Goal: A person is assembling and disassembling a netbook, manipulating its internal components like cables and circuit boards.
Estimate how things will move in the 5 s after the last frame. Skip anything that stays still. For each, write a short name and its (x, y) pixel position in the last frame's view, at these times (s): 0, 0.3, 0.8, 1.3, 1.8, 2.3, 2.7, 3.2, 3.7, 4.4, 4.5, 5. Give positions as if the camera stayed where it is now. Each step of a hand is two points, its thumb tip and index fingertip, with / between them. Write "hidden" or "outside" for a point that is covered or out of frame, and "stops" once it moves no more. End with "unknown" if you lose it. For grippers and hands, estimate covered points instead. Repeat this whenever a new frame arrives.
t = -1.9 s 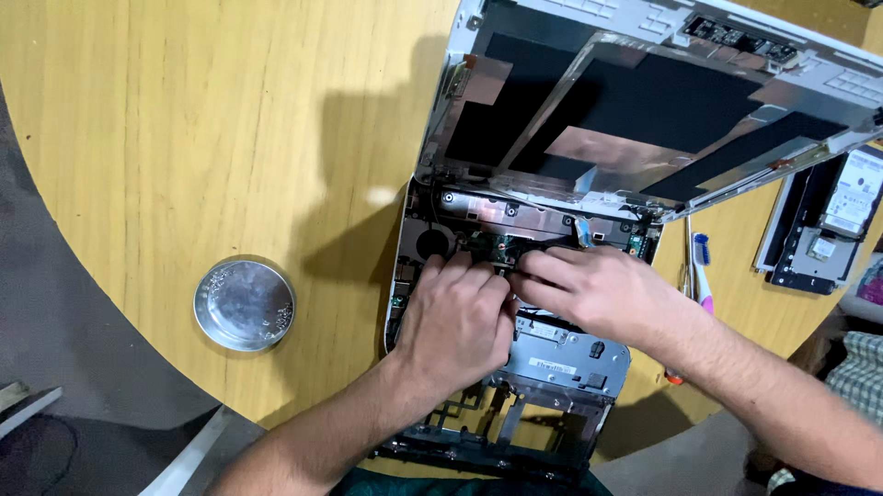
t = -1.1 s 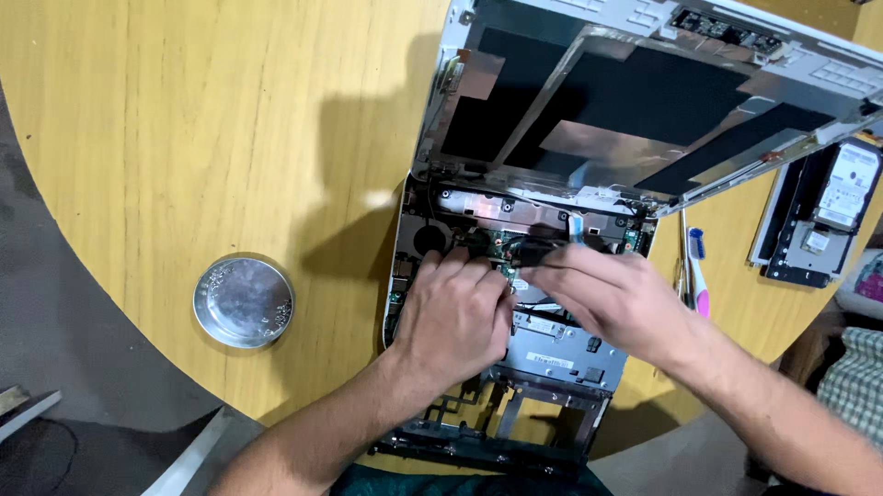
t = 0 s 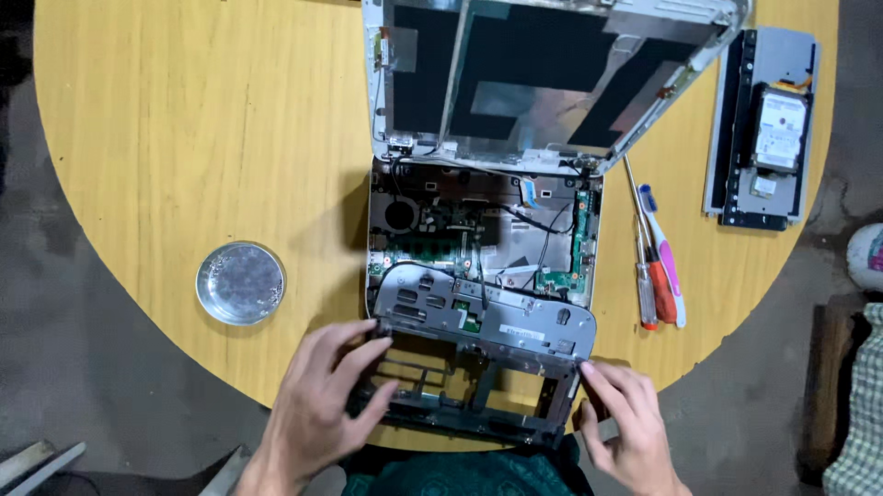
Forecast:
black netbook palmrest cover with touchpad: (480, 358) (479, 366) (492, 365) (496, 267) (494, 242) (499, 239) (498, 250) (501, 242) (531, 235) (505, 245) (505, 243) (501, 250)
left hand: (397, 388)/(384, 338) (393, 428)/(377, 357) (396, 438)/(354, 360) (336, 250)/(351, 258) (350, 151)/(356, 150) (364, 174)/(364, 167) (357, 184)/(359, 167) (341, 197)/(387, 159) (339, 200)/(383, 160) (383, 149)/(370, 105) (386, 149)/(388, 125) (384, 152)/(388, 140)
right hand: (586, 403)/(587, 366) (579, 398)/(586, 365) (603, 363)/(624, 337) (636, 259)/(623, 261) (634, 245)/(620, 251) (633, 243)/(623, 243) (630, 258)/(621, 264) (620, 247)/(626, 224) (641, 249)/(643, 239) (627, 253)/(630, 238) (624, 252)/(629, 238) (618, 249)/(631, 224)

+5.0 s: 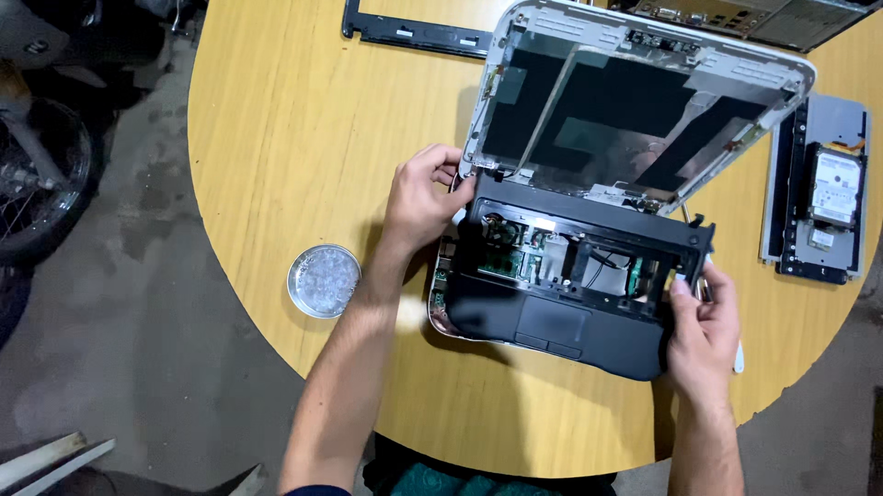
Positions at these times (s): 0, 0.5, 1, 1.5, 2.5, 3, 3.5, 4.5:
black netbook palmrest cover with touchpad: (568, 276) (556, 275) stops
left hand: (472, 178)/(476, 168) (452, 177)/(453, 158) (477, 211)/(451, 188) (457, 212)/(452, 200) (458, 213)/(451, 194) (459, 213)/(451, 194) (460, 217)/(450, 197) (463, 214)/(454, 204)
right hand: (681, 286)/(693, 264) (663, 274)/(688, 235) (639, 273)/(670, 238) (636, 273)/(674, 233) (494, 208)/(516, 192) (477, 237)/(525, 184) (518, 207)/(529, 182) (602, 173)/(617, 162)

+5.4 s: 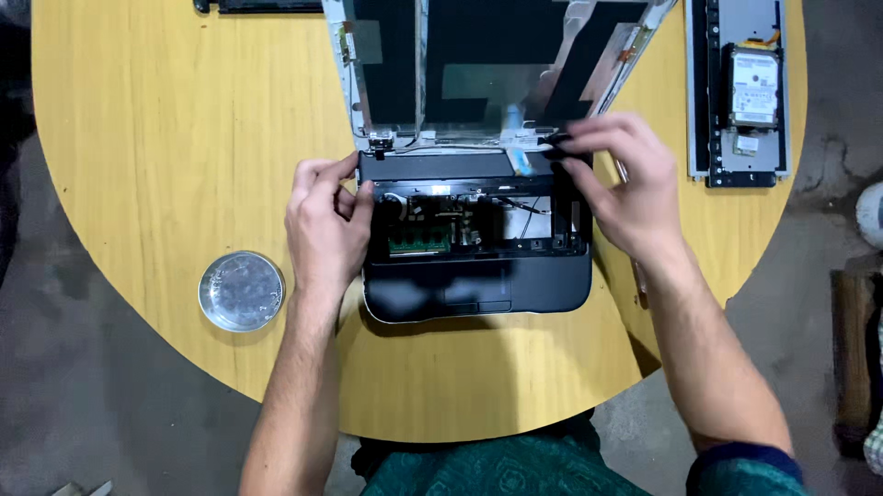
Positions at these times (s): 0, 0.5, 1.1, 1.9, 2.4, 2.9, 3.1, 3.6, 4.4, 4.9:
thin black antenna wires: (528, 208) (528, 208) (517, 211) (522, 209) (516, 215) (516, 215) (520, 216) (523, 218) (515, 221) (498, 220)
left hand: (364, 189)/(355, 160) (364, 187)/(354, 158) (382, 194)/(351, 158) (362, 187)/(351, 161) (360, 185)/(351, 160) (364, 186)/(349, 161) stops
right hand: (561, 158)/(562, 144) (553, 218)/(578, 159) (528, 237)/(524, 238) (534, 212)/(539, 208) (515, 239)/(519, 235) (511, 249)/(520, 246) (524, 244)/(538, 243) (535, 245)/(532, 225) (513, 241)/(518, 243) (496, 228)/(503, 234)

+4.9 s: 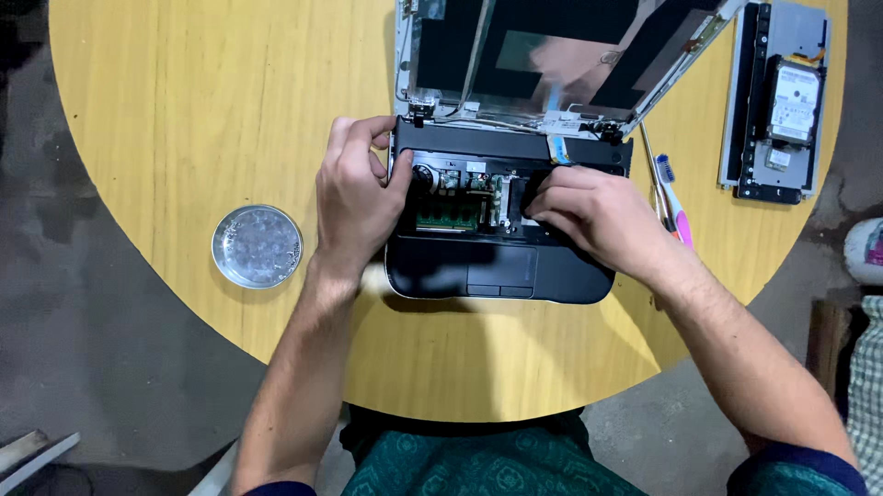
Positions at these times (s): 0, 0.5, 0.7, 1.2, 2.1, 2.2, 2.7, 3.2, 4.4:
thin black antenna wires: (533, 204) (549, 207) (553, 209) (563, 197) (526, 204) (528, 202) stops
right hand: (531, 211)/(537, 218) (560, 235)/(561, 224) (565, 239)/(561, 216) (629, 212)/(633, 203) (519, 209)/(537, 217) (525, 205)/(542, 216) (536, 217)/(541, 221) (534, 202)/(541, 200) (535, 208)/(534, 218)

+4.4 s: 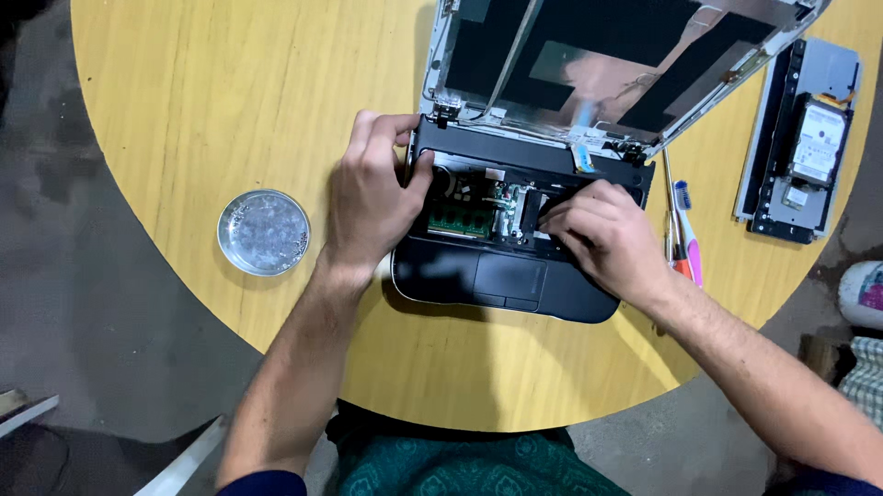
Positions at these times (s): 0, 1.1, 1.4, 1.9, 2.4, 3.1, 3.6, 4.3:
thin black antenna wires: (546, 209) (556, 210) (554, 213) (561, 203) (550, 210) (554, 221) (570, 230) (569, 222)
left hand: (426, 158)/(416, 122) (451, 175)/(453, 156) (450, 176)/(450, 157) (451, 176)/(452, 158) (452, 179)/(454, 159) (482, 189)/(482, 179) (562, 232)/(552, 222) (564, 220)/(560, 220)
right hand: (548, 221)/(546, 231) (538, 268)/(540, 235) (540, 244)/(544, 242) (570, 209)/(567, 203) (554, 236)/(557, 233) (565, 232)/(572, 232) (573, 248)/(581, 248) (568, 246)/(570, 238)

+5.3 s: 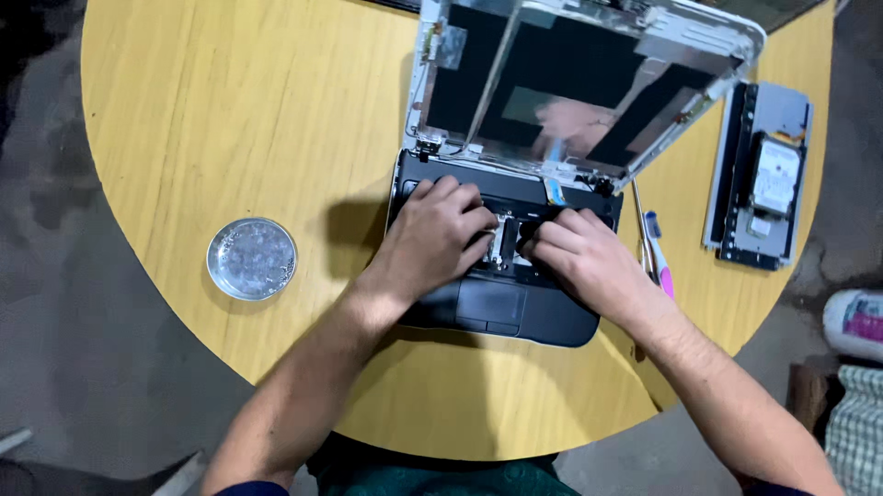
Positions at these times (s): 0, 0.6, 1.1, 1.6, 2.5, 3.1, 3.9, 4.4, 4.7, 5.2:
thin black antenna wires: (519, 234) (518, 230) (521, 230) (547, 236) (520, 227) (516, 222) (540, 227) (550, 241) stops
left hand: (491, 235)/(489, 225) (499, 237)/(495, 230) (507, 227)/(498, 225) (491, 222)/(490, 216) (492, 218)/(490, 219) (483, 218)/(480, 218) (493, 230)/(505, 224) (482, 221)/(484, 220) (489, 220)/(488, 223) (444, 320)/(432, 223)
right hand: (533, 250)/(539, 256) (525, 237)/(538, 247) (520, 248)/(527, 240) (528, 277)/(529, 259) (530, 250)/(534, 248) (525, 253)/(527, 246) (563, 244)/(569, 246) (569, 257)/(569, 253) (502, 357)/(508, 293) (516, 339)/(526, 287)

